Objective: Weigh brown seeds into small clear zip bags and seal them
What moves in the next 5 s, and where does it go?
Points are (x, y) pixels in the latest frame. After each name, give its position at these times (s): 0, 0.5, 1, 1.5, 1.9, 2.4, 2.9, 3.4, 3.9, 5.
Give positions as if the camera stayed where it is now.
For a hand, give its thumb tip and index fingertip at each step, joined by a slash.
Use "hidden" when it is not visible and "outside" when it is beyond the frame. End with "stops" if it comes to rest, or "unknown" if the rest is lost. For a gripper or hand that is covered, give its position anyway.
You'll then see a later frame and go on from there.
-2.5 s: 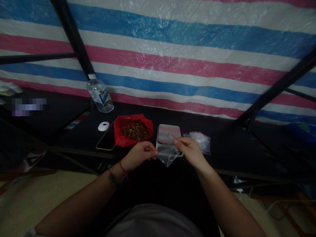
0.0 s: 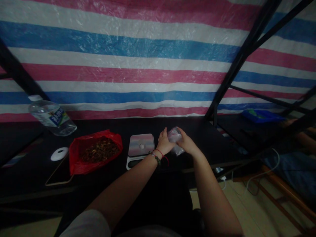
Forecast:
stack of clear zip bags: (175, 140) (178, 145) (184, 148) (183, 149) (185, 150) (183, 153) (184, 155) (188, 152) (185, 154) (185, 155)
left hand: (174, 144)/(167, 128) (178, 149)/(178, 142) (179, 148)/(177, 140) (182, 152)/(172, 137) (181, 152)/(180, 142) (170, 135)/(170, 135) (180, 147)/(180, 145) (187, 164)/(184, 141) (175, 159)/(177, 142) (177, 156)/(179, 146)
right hand: (178, 142)/(177, 128) (182, 147)/(177, 137) (190, 150)/(189, 145) (189, 154)/(189, 147) (191, 153)/(189, 150) (190, 156)/(187, 152) (190, 155)/(188, 152) (192, 151)/(190, 148) (186, 158)/(195, 141) (186, 157)/(184, 155)

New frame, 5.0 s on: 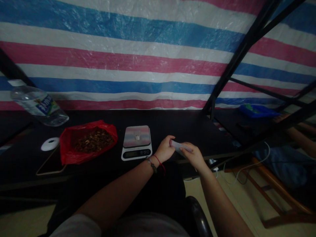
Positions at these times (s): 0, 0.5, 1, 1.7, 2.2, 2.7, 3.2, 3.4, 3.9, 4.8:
stack of clear zip bags: (180, 147) (153, 149) (114, 148) (131, 182) (128, 178) (121, 168) (117, 179) (117, 180) (116, 178) (118, 173)
left hand: (173, 147)/(175, 138) (141, 150)/(143, 138) (96, 159)/(104, 149) (126, 177)/(124, 185) (123, 170)/(122, 173) (121, 156)/(125, 156) (119, 161)/(125, 163) (119, 166)/(125, 165) (115, 164)/(121, 165) (119, 162)/(127, 158)
right hand: (181, 148)/(179, 147) (150, 155)/(150, 144) (115, 154)/(115, 151) (122, 180)/(133, 177) (121, 164)/(133, 170) (125, 155)/(132, 163) (118, 160)/(134, 168) (117, 165)/(133, 171) (118, 165)/(134, 170) (122, 157)/(134, 164)

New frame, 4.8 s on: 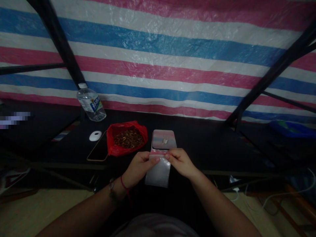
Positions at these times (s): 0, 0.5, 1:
right hand: (164, 156)/(170, 164) (161, 159)/(169, 166) (167, 149)/(168, 156)

